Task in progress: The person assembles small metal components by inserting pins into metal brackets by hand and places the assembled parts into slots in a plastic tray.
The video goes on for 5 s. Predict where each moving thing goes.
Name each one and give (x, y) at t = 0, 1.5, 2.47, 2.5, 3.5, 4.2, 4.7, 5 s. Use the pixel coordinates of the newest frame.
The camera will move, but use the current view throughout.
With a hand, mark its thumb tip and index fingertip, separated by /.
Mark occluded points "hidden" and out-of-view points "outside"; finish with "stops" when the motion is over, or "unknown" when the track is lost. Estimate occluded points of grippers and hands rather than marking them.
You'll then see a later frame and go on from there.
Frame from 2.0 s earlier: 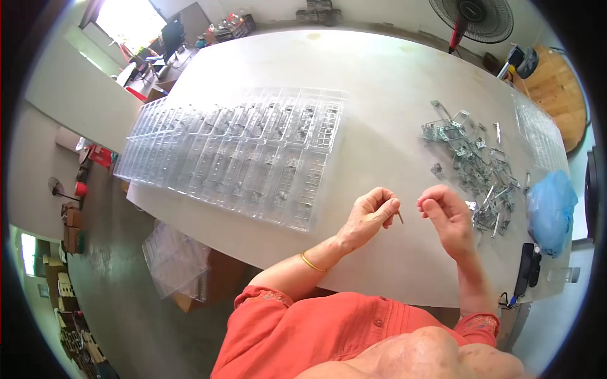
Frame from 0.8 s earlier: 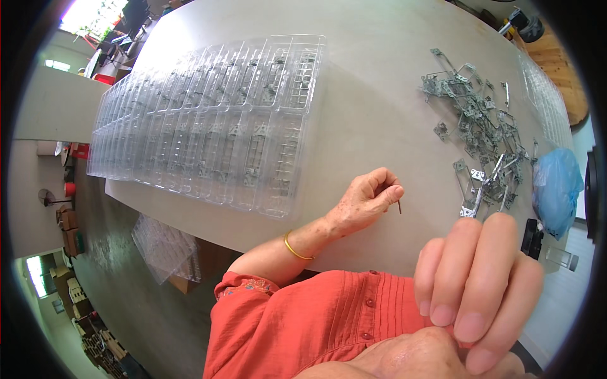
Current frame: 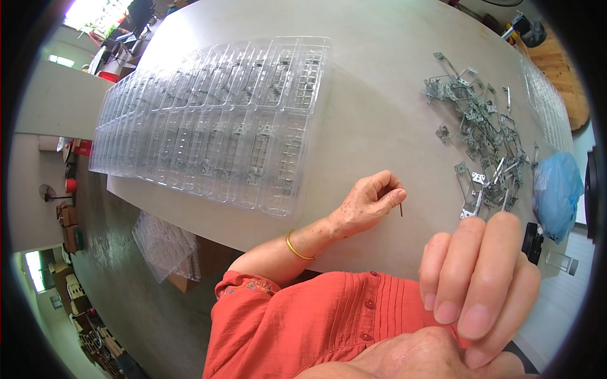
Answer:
thin metal pin: (401, 208) hidden (386, 241) (387, 241) (434, 186) (428, 171) stops
metal bracket: (465, 182) (465, 182) hidden hidden (410, 177) (413, 172) (411, 177) (415, 181)
left hand: (403, 192)/(396, 196) (406, 188)/(404, 190) (445, 183)/(459, 173) (443, 183)/(456, 174) (407, 167)/(411, 187) (408, 168)/(408, 187) (411, 183)/(400, 181) (412, 192)/(401, 182)
right hand: (462, 376)/(470, 360) (412, 202)/(413, 196) (392, 249)/(396, 243) (393, 249)/(396, 243) (437, 197)/(432, 197) (433, 181)/(432, 183) (431, 185)/(432, 173) (430, 181)/(423, 177)

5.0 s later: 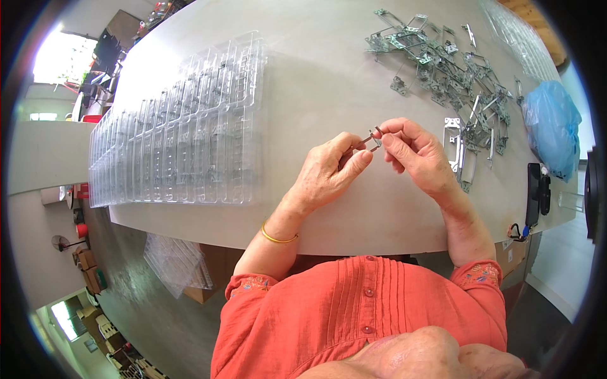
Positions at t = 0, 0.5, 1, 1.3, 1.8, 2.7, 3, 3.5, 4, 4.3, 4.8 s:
metal bracket: (370, 142) (358, 138) (361, 135) (360, 135) (373, 146) (362, 137) (366, 141) (365, 141) (351, 142) (353, 147) (363, 142)
left hand: (370, 154)/(359, 148) (345, 131)/(364, 151) (351, 136)/(361, 152) (352, 138)/(360, 151) (367, 153)/(364, 159) (350, 136)/(360, 156) (360, 148)/(359, 154) (352, 146)/(356, 141) (347, 149)/(343, 118) (351, 147)/(361, 136) (360, 152)/(363, 142)
right hand: (385, 138)/(379, 136) (394, 130)/(388, 132) (386, 135)/(386, 141) (385, 134)/(384, 135) (393, 128)/(378, 140) (380, 140)/(379, 144) (380, 141)/(381, 149) (372, 150)/(373, 145) (378, 137)/(373, 145) (380, 142)/(379, 146) (383, 145)/(385, 147)

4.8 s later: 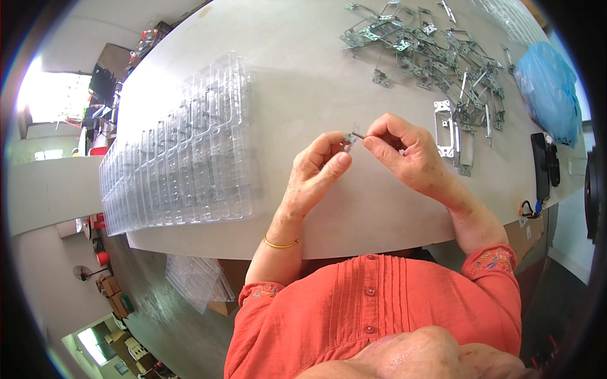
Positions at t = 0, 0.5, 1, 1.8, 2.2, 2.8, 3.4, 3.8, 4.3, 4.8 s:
thin metal pin: (358, 135) (363, 139) (365, 127) (360, 135) (359, 136) (356, 138) (360, 139) (371, 123) (378, 113) hidden
metal bracket: (348, 143) (362, 155) (336, 149) (358, 149) (368, 171) (341, 149) (351, 153) (337, 149) (361, 146) (386, 145)
left hand: (348, 153)/(352, 142) (364, 164)/(358, 143) (329, 141)/(352, 140) (354, 162)/(359, 150) (371, 183)/(369, 166) (337, 142)/(353, 143) (358, 162)/(352, 141) (331, 139)/(349, 139) (336, 134)/(360, 139) (375, 179)/(376, 175)
right hand: (370, 142)/(373, 144) (370, 145)/(365, 142) (374, 135)/(372, 138) (373, 127)/(368, 145) (373, 129)/(369, 135) (368, 139)/(360, 142) (370, 135)/(369, 151) (375, 127)/(371, 137) (386, 120)/(378, 124) (406, 109)/(399, 113)

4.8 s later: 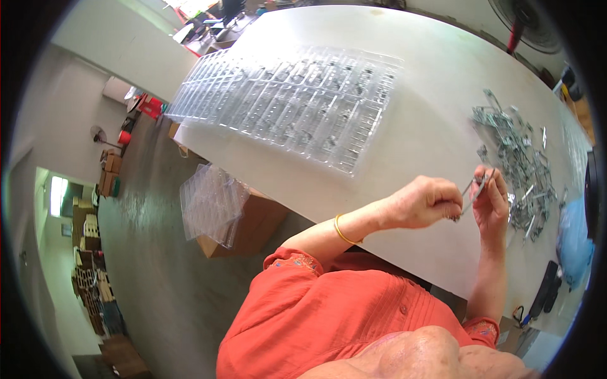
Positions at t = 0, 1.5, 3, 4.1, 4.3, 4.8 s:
thin metal pin: hidden (464, 193) (401, 265) (421, 244) (447, 213) (462, 178)
metal bracket: (471, 194) (353, 144) hidden hidden hidden hidden
metal bracket: (507, 207) (507, 207) (500, 209) (463, 171) (446, 170) (450, 171)
left hand: (456, 211)/(457, 209) (346, 151)/(354, 148) (500, 206)/(489, 203) (466, 173)/(462, 160) (450, 169)/(448, 159) (448, 180)/(447, 171)
right hand: (493, 180)/(488, 180) (467, 191)/(463, 198) (402, 262)/(403, 265) (429, 250)/(425, 256) (453, 211)/(447, 214) (468, 186)/(464, 187)

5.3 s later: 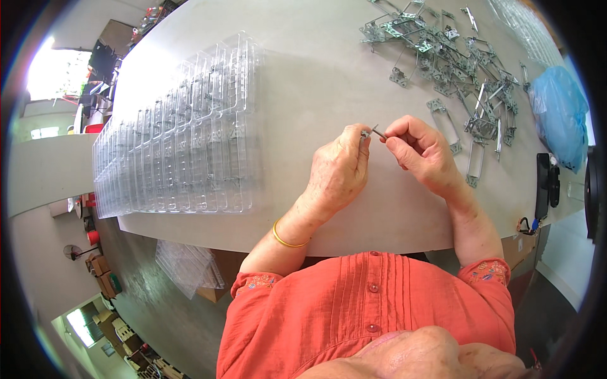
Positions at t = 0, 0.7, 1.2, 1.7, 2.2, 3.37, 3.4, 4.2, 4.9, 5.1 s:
thin metal pin: (378, 134) (384, 133) (387, 129) (382, 131) (381, 134) (374, 138) (373, 137) (406, 104) (395, 111) (391, 118)
metal bracket: (365, 135) (381, 150) (362, 136) (364, 139) (381, 148) (376, 144) (377, 144) (383, 132) (362, 132) (371, 147)
left hand: (366, 140)/(365, 133) (364, 152)/(368, 148) (372, 135)/(376, 145) (366, 139)/(363, 139) (369, 149)/(374, 146) (372, 144)/(367, 144) (372, 144)/(368, 143) (382, 162)/(367, 110) (356, 135)/(356, 103) (360, 137)/(371, 117)
right hand: (390, 143)/(387, 142) (389, 140)/(387, 139) (395, 135)/(391, 137) (389, 137)/(389, 141) (394, 132)/(383, 136) (385, 144)/(384, 150) (385, 145)/(383, 151) (409, 119)/(404, 122) (402, 118)/(395, 125) (404, 123)/(401, 128)

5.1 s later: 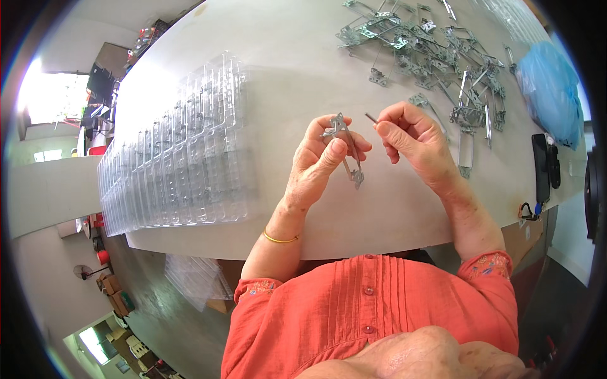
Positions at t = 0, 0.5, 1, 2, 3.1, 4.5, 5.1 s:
thin metal pin: (371, 118) (363, 134) (359, 135) (364, 131) (385, 106) (377, 118) (373, 113)
metal bracket: (347, 149) (348, 154) (355, 147) (341, 147) (363, 148) (370, 139) (341, 122)
left hand: (340, 140)/(351, 121) (348, 143)/(361, 136) (365, 155)/(361, 142) (340, 137)/(356, 136) (362, 152)/(356, 148) (364, 148)/(365, 126) (338, 142)/(343, 134)
right hand: (384, 122)/(382, 127) (375, 142)/(377, 145) (372, 141)/(368, 139) (372, 136)/(372, 142) (391, 110)/(386, 116) (382, 125)/(376, 127) (378, 121)/(375, 125)

